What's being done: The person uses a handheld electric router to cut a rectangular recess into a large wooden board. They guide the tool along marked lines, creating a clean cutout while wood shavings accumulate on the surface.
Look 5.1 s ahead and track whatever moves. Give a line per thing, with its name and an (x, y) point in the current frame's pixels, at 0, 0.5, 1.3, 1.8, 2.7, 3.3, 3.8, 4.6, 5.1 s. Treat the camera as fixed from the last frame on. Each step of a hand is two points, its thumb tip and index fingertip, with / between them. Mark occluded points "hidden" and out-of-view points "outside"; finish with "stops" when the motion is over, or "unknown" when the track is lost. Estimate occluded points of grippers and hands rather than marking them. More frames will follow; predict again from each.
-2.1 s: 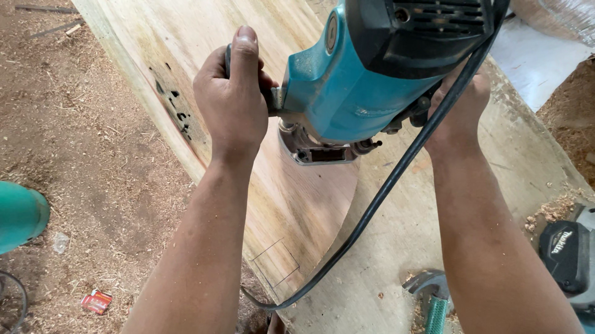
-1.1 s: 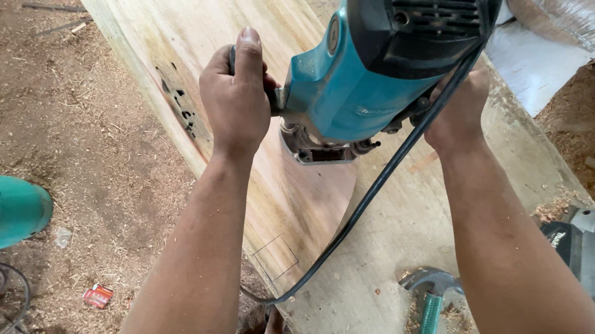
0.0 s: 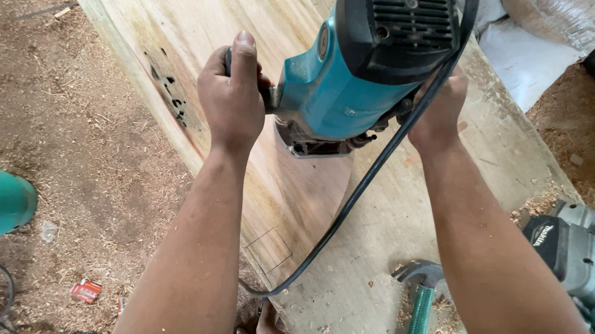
teal and black electric router: (353, 80) (358, 80) (353, 75) (350, 79) (353, 92) (354, 85) (354, 93) (349, 90) (346, 93)
left hand: (243, 34)/(257, 69) (244, 34)/(259, 70) (243, 36)/(257, 70) (243, 40)/(256, 73) (242, 50)/(253, 82) (242, 51)/(253, 81) (242, 55)/(254, 84) (242, 59)/(252, 86) (241, 61)/(250, 85)
right hand: (429, 55)/(428, 70) (430, 52)/(431, 78) (428, 45)/(415, 52) (427, 44)/(409, 55) (425, 60)/(411, 68) (425, 51)/(409, 63) (424, 58)/(409, 67) (422, 55)/(403, 62) (418, 54)/(400, 62)

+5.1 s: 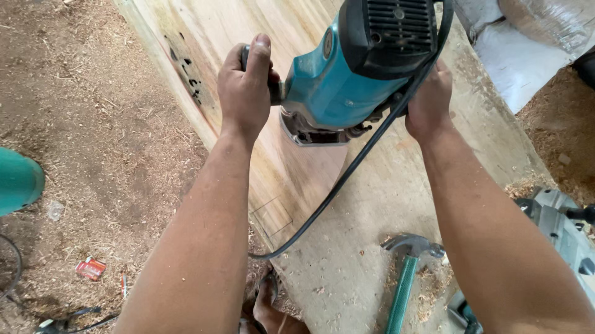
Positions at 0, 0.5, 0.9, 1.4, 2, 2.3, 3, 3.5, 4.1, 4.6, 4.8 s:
teal and black electric router: (354, 76) (353, 74) (355, 77) (352, 81) (348, 78) (351, 75) (345, 59) (348, 64) (351, 66) stops
left hand: (261, 37)/(266, 62) (258, 38)/(265, 63) (255, 38)/(263, 66) (253, 43)/(259, 70) (252, 42)/(259, 67) (254, 38)/(260, 67) (247, 12)/(259, 42) (248, 13)/(260, 47) (258, 18)/(270, 52) (260, 26)/(273, 57) (258, 25)/(271, 58)
right hand: (422, 44)/(405, 52) (423, 44)/(403, 53) (424, 44)/(407, 55) (422, 50)/(405, 57) (420, 45)/(402, 56) (424, 41)/(406, 51) (424, 24)/(403, 36) (420, 34)/(409, 36) (428, 35)/(413, 49) (424, 36)/(409, 57) (425, 34)/(411, 54)

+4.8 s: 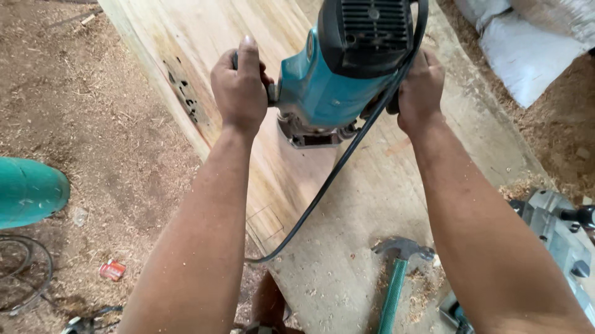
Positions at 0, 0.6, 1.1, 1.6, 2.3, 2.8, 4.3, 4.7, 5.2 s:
right hand: (412, 39)/(399, 58) (408, 42)/(392, 60) (403, 36)/(391, 53) (402, 45)/(389, 66) (393, 47)/(377, 68) (401, 48)/(384, 67) (404, 44)/(390, 53) (402, 51)/(390, 52) (407, 48)/(392, 50)

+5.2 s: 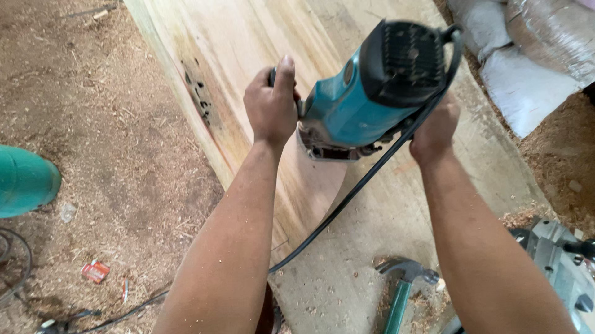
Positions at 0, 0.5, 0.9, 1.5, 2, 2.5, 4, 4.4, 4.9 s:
teal and black electric router: (368, 100) (367, 108) (366, 109) (362, 109) (357, 114) (371, 105) (373, 104) stops
left hand: (286, 59)/(293, 87) (285, 63)/(291, 92) (286, 67)/(290, 94) (282, 67)/(289, 93) (281, 68)/(287, 93) (288, 66)/(292, 95) (304, 57)/(305, 86) stops
right hand: (434, 79)/(419, 80) (430, 85)/(413, 85) (426, 87)/(411, 92) (423, 87)/(408, 100) (424, 84)/(407, 96) (433, 87)/(419, 94) (436, 91)/(424, 88) (437, 91)/(426, 89) (437, 92)/(426, 94)

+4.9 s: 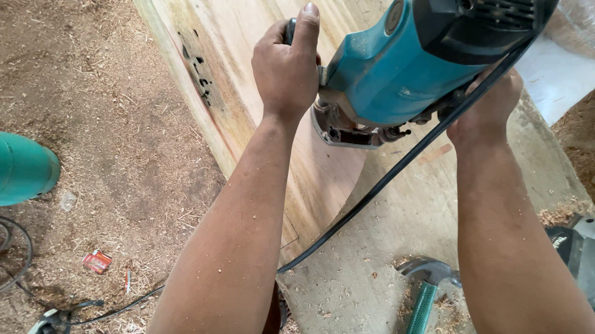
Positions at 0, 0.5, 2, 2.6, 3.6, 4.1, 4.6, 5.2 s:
teal and black electric router: (409, 67) (410, 66) (407, 73) (406, 67) (401, 76) (401, 81) (400, 86) (406, 76)
left hand: (309, 7)/(313, 50) (313, 5)/(316, 46) (304, 16)/(312, 53) (302, 20)/(310, 55) (296, 31)/(305, 66) (297, 33)/(305, 68) (297, 35)/(306, 67) (299, 23)/(307, 63)
right hand: (489, 46)/(474, 49) (491, 46)/(477, 42) (487, 43)/(466, 53) (484, 42)/(462, 48) (476, 48)/(456, 64) (478, 51)/(456, 65) (483, 54)/(455, 70) (489, 48)/(468, 51)

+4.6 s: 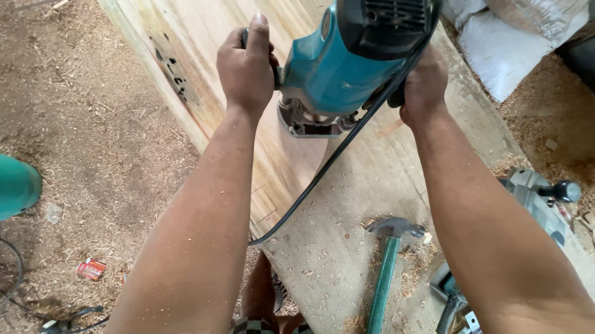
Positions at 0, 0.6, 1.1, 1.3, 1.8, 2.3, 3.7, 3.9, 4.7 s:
teal and black electric router: (351, 64) (355, 55) (354, 52) (355, 53) (348, 52) (348, 55) (347, 59) (350, 58) (357, 55)
left hand: (258, 16)/(268, 47) (258, 5)/(269, 43) (258, 1)/(269, 41) (259, 1)/(270, 39) (259, 2)/(267, 36) (266, 27)/(273, 31) (268, 28)/(271, 38) (268, 32)/(273, 39) (261, 5)/(270, 40)
right hand: (417, 36)/(397, 51) (421, 31)/(407, 34) (422, 29)/(405, 30) (423, 32)/(407, 26) (416, 37)/(403, 44) (417, 38)/(400, 43) (424, 42)/(406, 56) (424, 39)/(403, 56) (418, 37)/(401, 44)

